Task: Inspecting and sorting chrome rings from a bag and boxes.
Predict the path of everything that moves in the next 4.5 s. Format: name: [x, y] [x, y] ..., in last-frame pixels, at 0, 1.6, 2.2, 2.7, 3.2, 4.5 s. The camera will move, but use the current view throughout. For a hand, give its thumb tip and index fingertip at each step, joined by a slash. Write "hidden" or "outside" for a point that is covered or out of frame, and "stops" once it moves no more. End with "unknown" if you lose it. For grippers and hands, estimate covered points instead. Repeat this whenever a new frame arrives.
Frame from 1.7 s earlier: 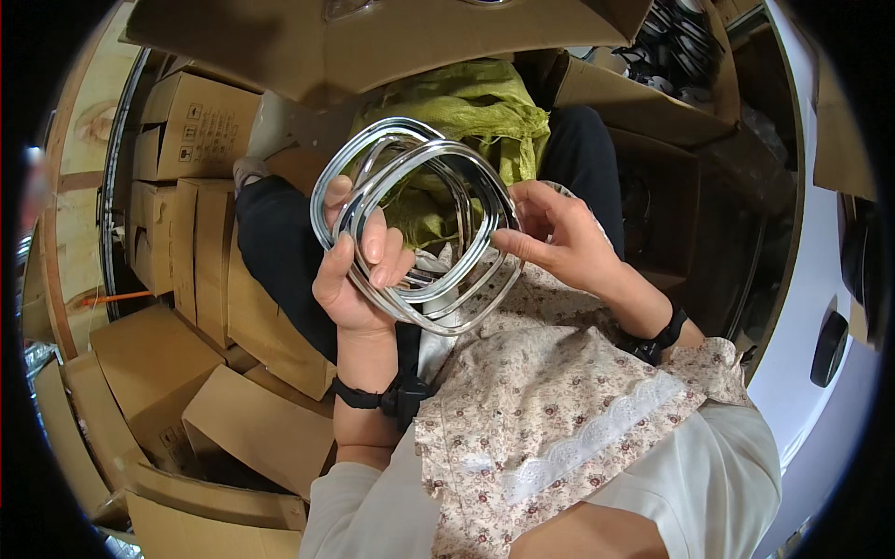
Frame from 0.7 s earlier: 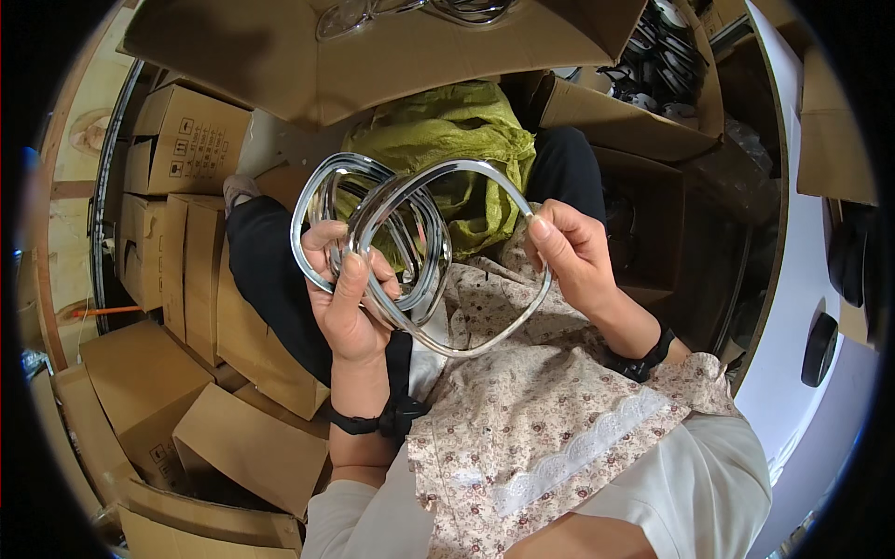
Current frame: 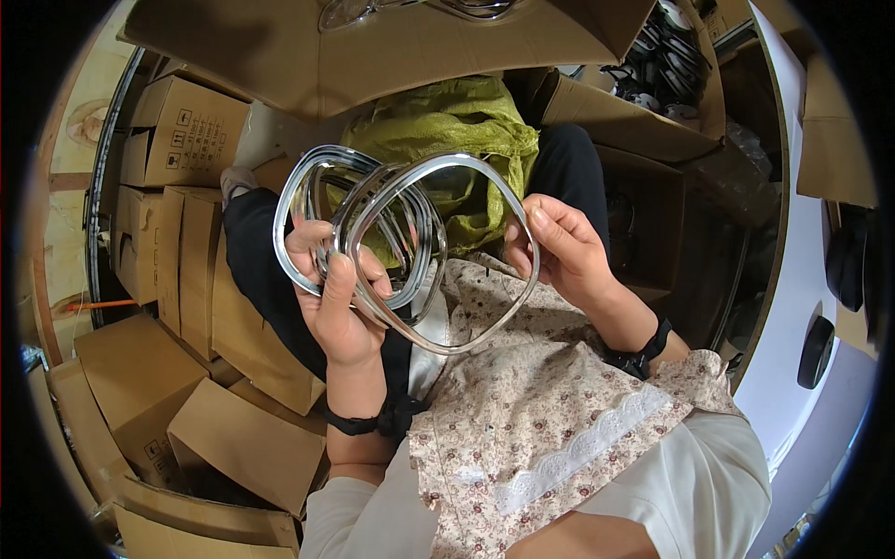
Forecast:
bunch of chrome rings: [359, 233] [366, 239] [376, 233] [378, 234] [391, 239] [333, 243]
chrome ring: [442, 254] [431, 252] [457, 256] [474, 268] [477, 267] [386, 124]
left hand: [338, 257]/[325, 225] [330, 226]/[328, 202] [371, 282]/[344, 213] [399, 296]/[358, 221] [391, 277]/[361, 214] [316, 243]/[308, 232]
right hand: [537, 208]/[514, 237] [511, 208]/[490, 201] [508, 205]/[494, 175] [486, 210]/[483, 181] [470, 217]/[487, 195] [448, 57]/[436, 83]

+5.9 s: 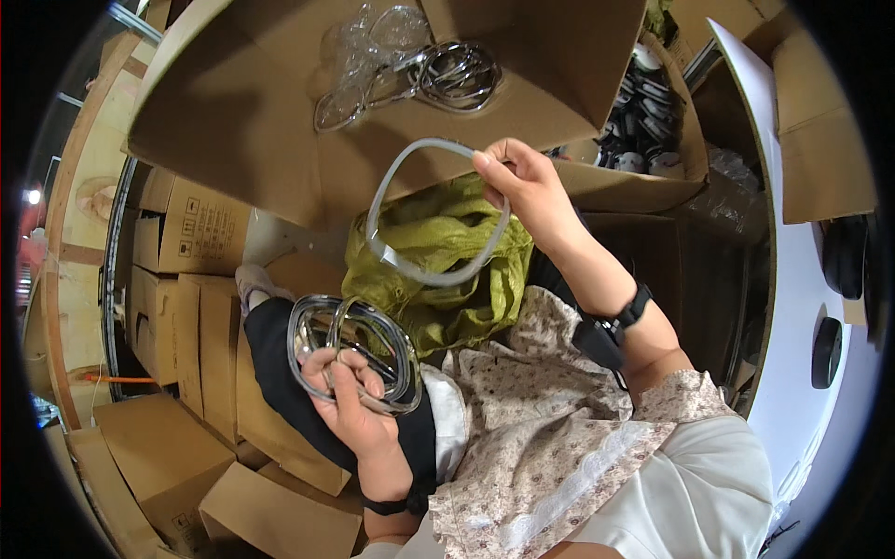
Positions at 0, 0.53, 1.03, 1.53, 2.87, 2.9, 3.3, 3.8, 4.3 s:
bunch of chrome rings: [354, 354] [377, 343] [380, 339] [374, 347] [366, 351] [366, 352] [359, 362] [352, 353] [373, 348]
chrome ring: [438, 212] [379, 114] stops
chrome ring: hidden [402, 356] [422, 356] [425, 346] [430, 348] [430, 349] [432, 343] stops
left hand: [334, 365]/[330, 352] [324, 375]/[334, 343] [323, 364]/[330, 322] [346, 372]/[330, 332] [357, 378]/[330, 332] [358, 378]/[330, 331] [385, 386]/[333, 327] [392, 389]/[320, 333] [368, 346]/[350, 324]
right hand: [478, 158]/[483, 170] [435, 167]/[429, 165] [457, 285]/[461, 304] [480, 259]/[459, 285] [486, 267]/[465, 289] [485, 267]/[466, 290] [490, 262]/[472, 284] [515, 265]/[488, 280] [500, 316]/[454, 268]

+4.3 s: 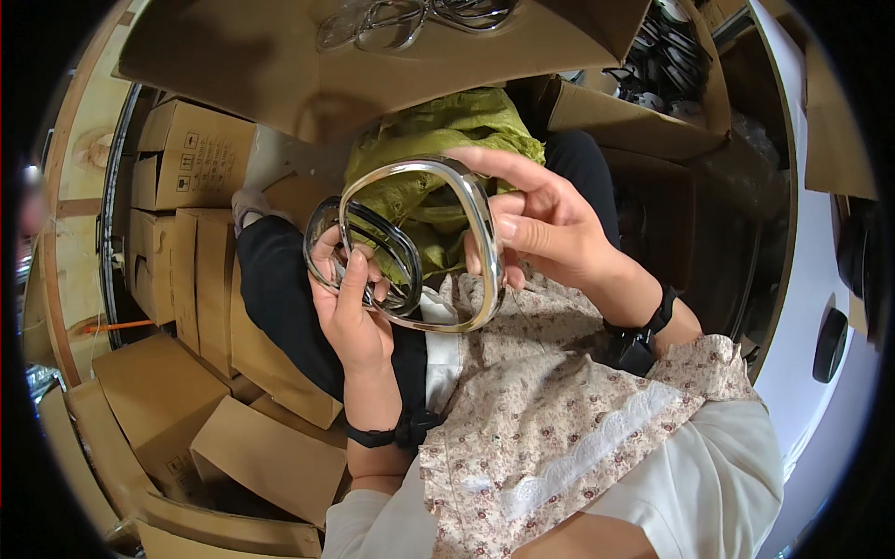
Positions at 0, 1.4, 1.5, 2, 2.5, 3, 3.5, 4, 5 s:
bunch of chrome rings: [362, 257] [370, 253] [374, 253] [376, 255] [386, 255] [371, 213] [367, 253] [427, 242] [373, 250]
chrome ring: [421, 245] [440, 245] [446, 239] [465, 218] [623, 175] hidden hidden hidden hidden
chrome ring: hidden hidden hidden hidden hidden [451, 196] [498, 165] [479, 212] [459, 213]
left hand: [357, 254]/[340, 231] [430, 306]/[351, 216] [431, 314]/[352, 224] [412, 303]/[345, 234] [370, 293]/[365, 245] [469, 246]/[441, 181] [382, 235]/[378, 219] [375, 262]/[422, 260] [351, 260]/[389, 268]
right hand: [505, 212]/[456, 162] [480, 191]/[460, 171] [488, 183]/[469, 161] [546, 171]/[531, 133] [663, 178]/[670, 154] [431, 213]/[430, 215] [478, 184]/[466, 193] [582, 129]/[557, 194] [563, 144]/[507, 180]

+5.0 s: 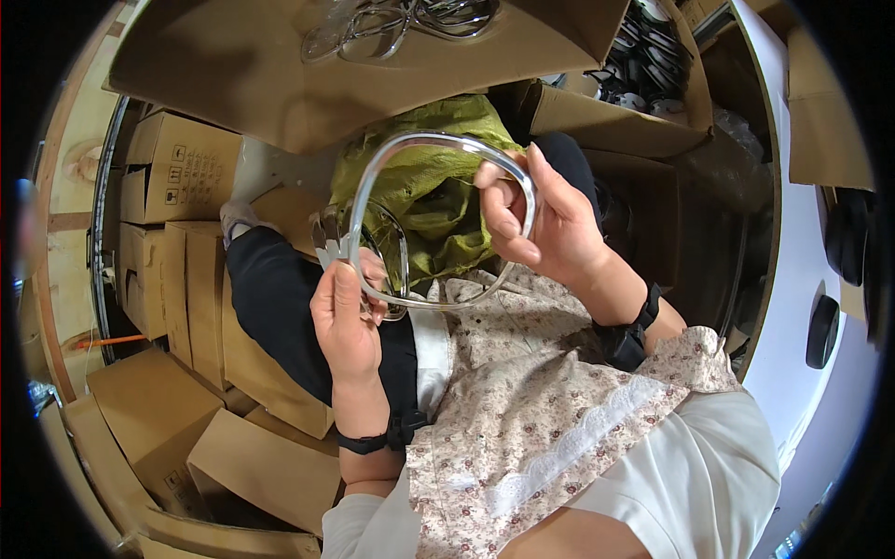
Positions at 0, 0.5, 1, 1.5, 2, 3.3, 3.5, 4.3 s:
bunch of chrome rings: [361, 259] [378, 260] [384, 258] [361, 244] [362, 263] [384, 249] [398, 240] [448, 187]
chrome ring: [442, 219] [433, 218] [428, 225] [443, 233] [436, 226] [434, 241] [523, 201] [617, 224]
left hand: [339, 269]/[376, 275] [340, 264]/[372, 270] [350, 274]/[389, 277] [392, 309]/[405, 313] [346, 251]/[376, 260] [329, 267]/[361, 269] [348, 244]/[377, 258] [411, 169]/[420, 193]
right hand: [542, 148]/[488, 186] [514, 149]/[465, 160] [488, 164]/[451, 178] [495, 162]/[460, 173] [519, 149]/[481, 163] [505, 200]/[483, 191] [590, 192]/[574, 180] [601, 227]/[602, 232]

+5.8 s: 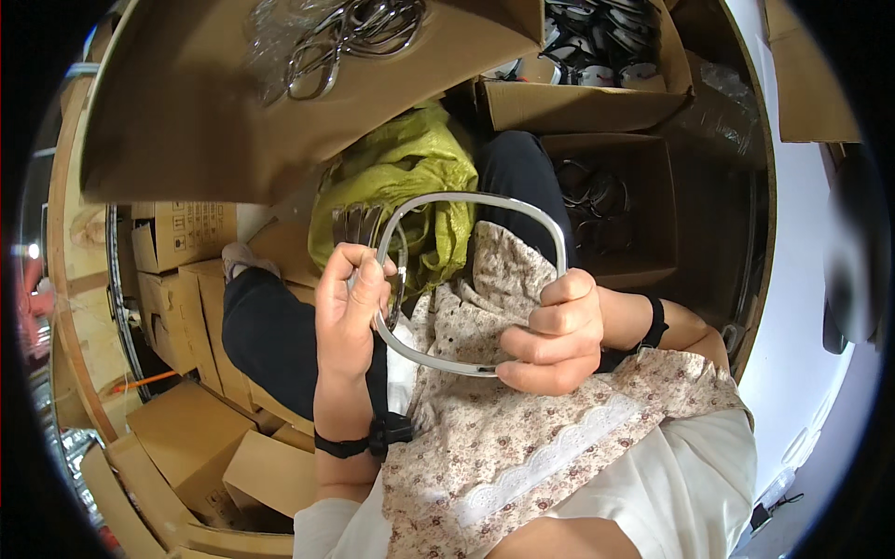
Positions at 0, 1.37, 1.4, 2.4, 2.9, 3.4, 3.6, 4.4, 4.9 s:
bunch of chrome rings: [369, 259] [319, 301] [321, 302] [353, 310] [338, 310] [324, 312] [322, 314] [322, 311] [310, 300]
chrome ring: [470, 284] [368, 278] [370, 278] hidden hidden hidden hidden hidden hidden
chrome ring: hidden hidden hidden [361, 305] [362, 308] [364, 295] [362, 297] [362, 279] [357, 258]
left hand: [371, 265]/[379, 266] [299, 324]/[303, 306] [301, 324]/[304, 307] [270, 320]/[283, 271] [271, 326]/[283, 281] [278, 327]/[301, 297] [280, 329]/[307, 312] [339, 337]/[310, 289] [342, 327]/[311, 291]
right hand: [516, 356]/[510, 359] [470, 281]/[459, 203] [473, 276]/[457, 204] [451, 271]/[439, 255] [433, 262]/[420, 256] [448, 237]/[429, 250] [449, 239]/[429, 250] [454, 240]/[439, 251] [443, 268]/[438, 248]

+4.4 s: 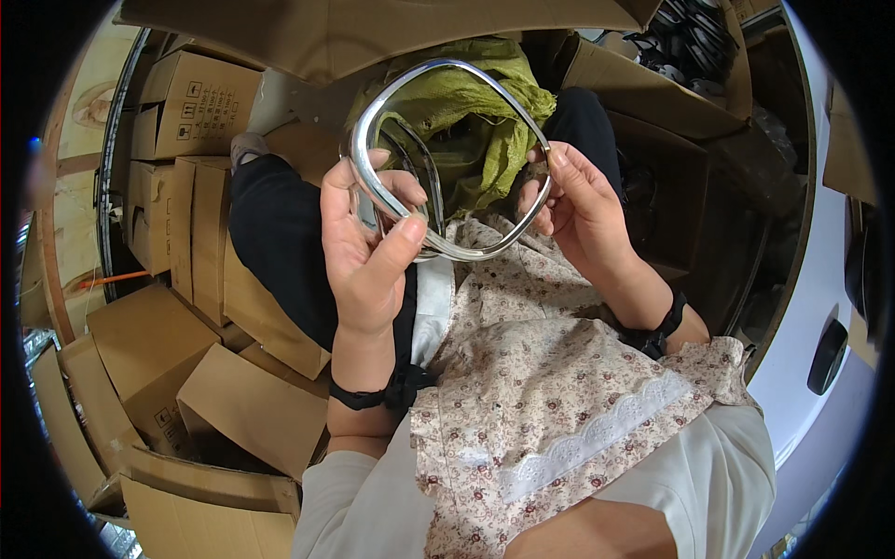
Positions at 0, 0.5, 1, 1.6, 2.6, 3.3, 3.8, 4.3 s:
bunch of chrome rings: [393, 182] [372, 169] [390, 193] [415, 183] [425, 185] [367, 175] [413, 163] [433, 175]
chrome ring: [452, 159] [452, 134] [443, 144] [460, 153] [485, 150] [471, 184] [494, 211] [495, 232]
left hand: [412, 218]/[380, 153] [408, 211]/[375, 160] [405, 189]/[388, 155] [378, 193]/[399, 159] [427, 219]/[415, 143] [405, 203]/[405, 170] [417, 213]/[426, 136] [418, 207]/[451, 135]
right hand: [562, 152]/[538, 161] [548, 176]/[540, 155] [538, 188]/[538, 158] [551, 174]/[539, 181] [585, 180]/[574, 191] [550, 211]/[538, 235] [559, 269]/[519, 321] [548, 315]/[522, 341]

